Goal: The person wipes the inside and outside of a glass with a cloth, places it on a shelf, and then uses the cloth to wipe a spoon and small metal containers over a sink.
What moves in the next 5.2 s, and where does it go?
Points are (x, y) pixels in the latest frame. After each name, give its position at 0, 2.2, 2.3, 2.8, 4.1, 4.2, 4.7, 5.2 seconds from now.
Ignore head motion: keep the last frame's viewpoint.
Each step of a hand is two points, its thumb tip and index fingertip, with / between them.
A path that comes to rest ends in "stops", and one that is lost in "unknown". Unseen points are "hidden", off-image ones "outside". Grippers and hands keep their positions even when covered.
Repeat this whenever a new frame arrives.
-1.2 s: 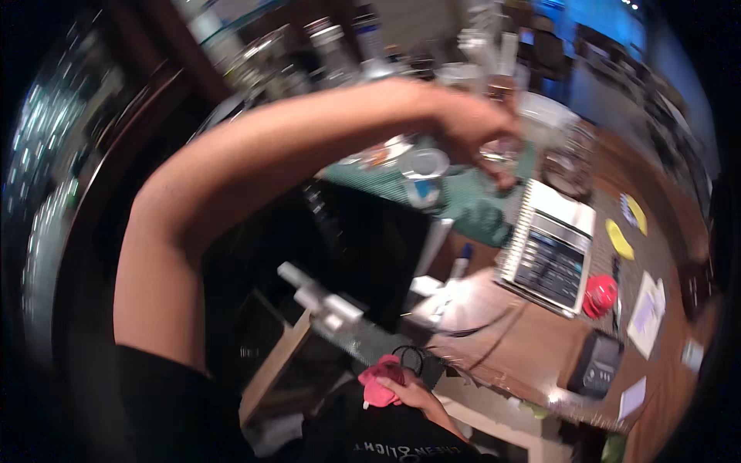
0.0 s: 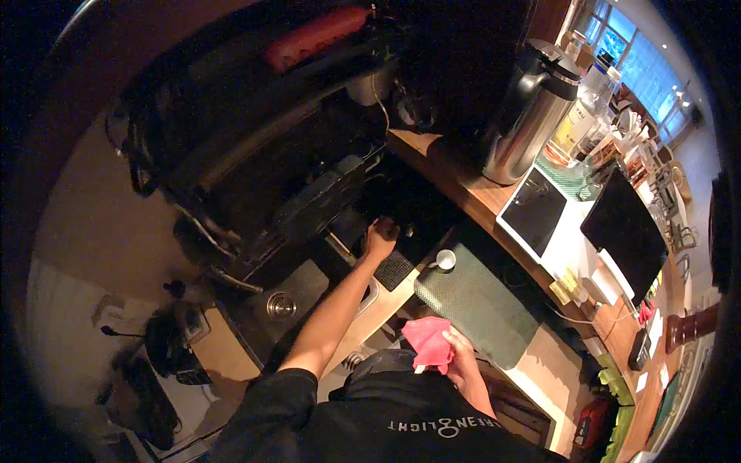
pink cloth: (427, 343) (468, 256) (447, 276) (447, 302) (463, 317) (463, 318) (462, 320) (471, 328)
long wooden spoon: hidden (424, 266) (430, 194) (466, 262) hidden hidden hidden (452, 113)
left hand: (396, 228)/(390, 221) (408, 300)/(412, 306) (425, 242)/(430, 244) (461, 258)/(457, 241) (430, 65)/(426, 60) (423, 76)/(417, 72) (435, 113)/(428, 112) (416, 193)/(412, 191)
right hand: (446, 331)/(434, 325) (482, 244)/(476, 237) (460, 263)/(455, 254) (445, 284)/(451, 284) (469, 302)/(468, 303) (469, 303)/(467, 304) (468, 303)/(465, 304) (490, 312)/(470, 306)

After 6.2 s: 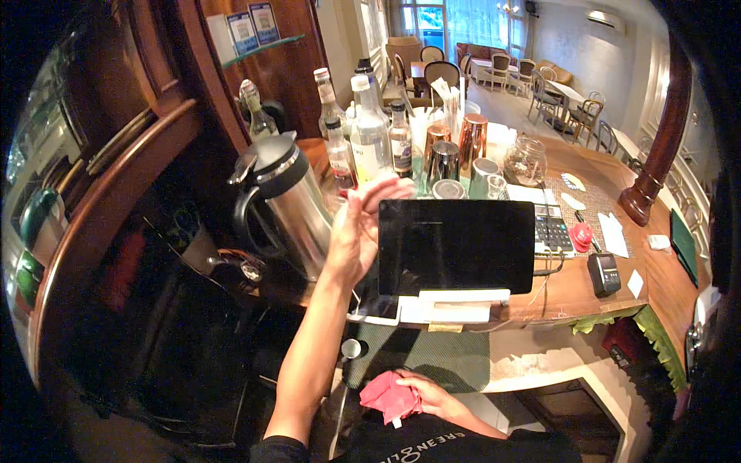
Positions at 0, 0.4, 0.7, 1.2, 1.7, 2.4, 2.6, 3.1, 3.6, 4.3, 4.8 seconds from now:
pink cloth: (389, 396) (394, 389) (399, 387) (414, 393) (433, 394) (417, 388) (403, 381) (321, 419) (321, 435) (308, 382) (331, 379)
small thin-handled spoon: hidden hidden hidden hidden hidden hidden hidden (305, 424) (256, 445) (321, 409) (333, 373)
left hand: (353, 195)/(390, 182) (363, 197)/(407, 184) (375, 189)/(418, 174) (295, 346)/(301, 346) (310, 325)/(309, 310) (292, 339)/(291, 330) (288, 357)/(288, 356) (296, 425)/(290, 415) (264, 442)/(273, 440) (325, 419)/(332, 417) (337, 404)/(340, 404)
right hand: (398, 380)/(388, 377) (402, 373)/(396, 371) (408, 370)/(397, 365) (420, 374)/(410, 372) (440, 378)/(430, 375) (424, 371)/(415, 366) (410, 366)/(401, 358) (317, 414)/(316, 408) (314, 421)/(312, 418) (308, 378)/(305, 375) (333, 376)/(333, 379)

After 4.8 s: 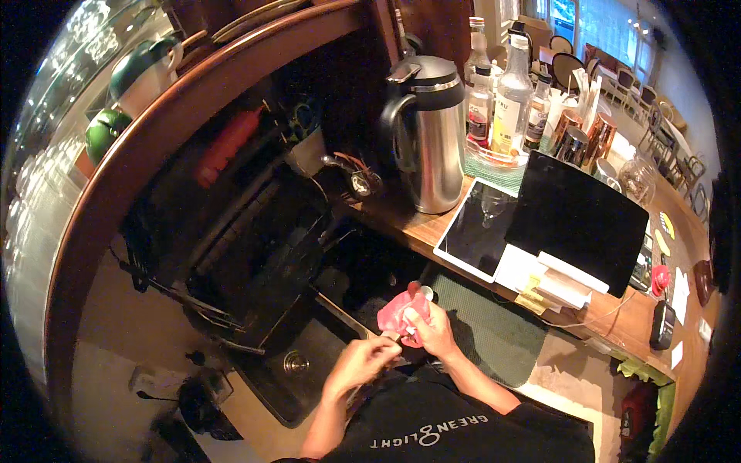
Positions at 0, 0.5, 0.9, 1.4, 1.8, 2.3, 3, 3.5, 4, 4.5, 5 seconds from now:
pink cloth: (402, 316) (415, 312) (426, 329) (440, 345) (448, 359) (397, 321) (352, 371) (387, 391) (416, 371) (441, 360) (470, 369)
small thin-handled spoon: (405, 310) (334, 233) (345, 156) hidden hidden hidden hidden hidden hidden hidden hidden
small wooden spoon: hidden hidden hidden hidden hidden (374, 322) (339, 367) (374, 371) (326, 169) (359, 163) hidden
left hand: (393, 344)/(396, 344) (336, 235)/(334, 240) (347, 139)/(337, 138) (361, 255)/(361, 253) (395, 261)/(394, 252) (363, 326)/(363, 326) (345, 365)/(340, 364) (368, 360)/(367, 362) (317, 151)/(311, 156) (349, 176)/(346, 171) (402, 261)/(401, 254)
right hand: (406, 313)/(403, 316) (421, 312)/(414, 308) (436, 320)/(429, 316) (452, 346)/(445, 341) (458, 363)/(453, 355) (406, 345)/(401, 325) (349, 376)/(346, 365) (385, 384)/(386, 374) (420, 367)/(417, 363) (446, 352)/(443, 351) (476, 364)/(474, 362)

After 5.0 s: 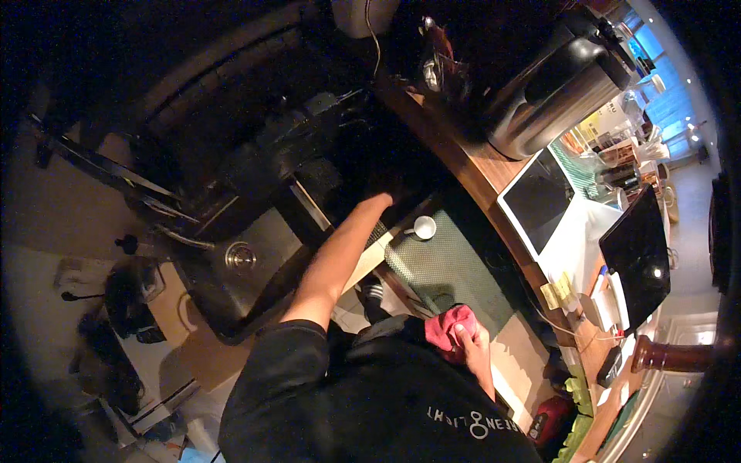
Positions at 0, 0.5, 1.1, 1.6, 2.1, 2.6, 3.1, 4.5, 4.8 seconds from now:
pink cloth: (448, 329) (431, 322) (359, 276) (355, 249) (311, 292) (269, 340) (352, 322) (403, 252) (289, 272)
metal tongs: hidden hidden hidden (339, 290) (323, 252) (226, 315) hidden hidden hidden
small metal tongs: hidden hidden hidden hidden hidden hidden hidden (357, 244) (299, 291)
left hand: (404, 178)/(405, 169) (370, 197)/(366, 191) (352, 261)/(349, 257) (331, 304)/(340, 320) (331, 309)/(335, 322) (181, 298)/(180, 295) (113, 119)/(112, 111) (350, 239)/(346, 235) (301, 302)/(291, 279)
right hand: (457, 326)/(453, 322) (441, 316)/(437, 310) (355, 277)/(355, 249) (362, 242)/(359, 236) (325, 280)/(320, 270) (272, 335)/(275, 331) (354, 316)/(351, 307) (398, 281)/(403, 246) (308, 277)/(297, 260)

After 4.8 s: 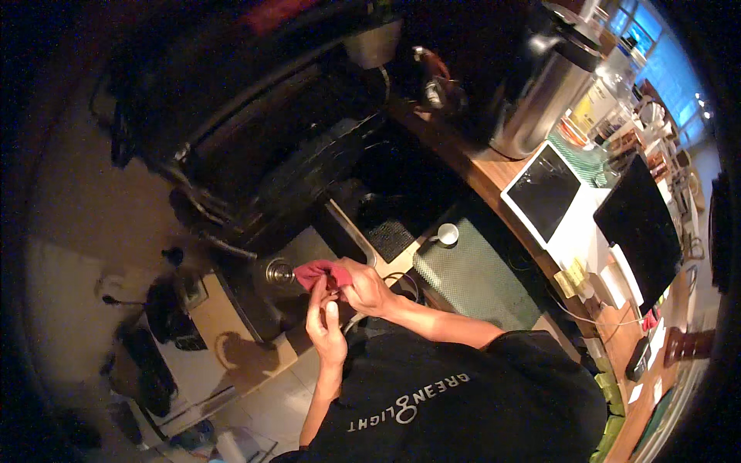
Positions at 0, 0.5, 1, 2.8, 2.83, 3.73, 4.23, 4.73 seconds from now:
pink cloth: (322, 275) (353, 263) (326, 312) (413, 246) (410, 246) (323, 301) (330, 337) (398, 327)
small metal tongs: (331, 292) (345, 308) (330, 262) hidden hidden hidden hidden hidden
slim metal utensil: hidden hidden hidden (377, 220) (378, 228) (331, 272) (211, 273) hidden
left hand: (333, 301)/(324, 282) (342, 320)/(342, 340) (307, 320)/(312, 321) (368, 218)/(362, 220) (369, 228)/(362, 230) (309, 316)/(310, 307) (176, 265)/(182, 260) (168, 151)/(160, 144)
right hand: (339, 280)/(329, 264) (370, 251)/(364, 251) (327, 301)/(326, 306) (416, 271)/(417, 244) (404, 268)/(406, 240) (315, 302)/(311, 296) (325, 338)/(328, 330) (402, 319)/(400, 312)

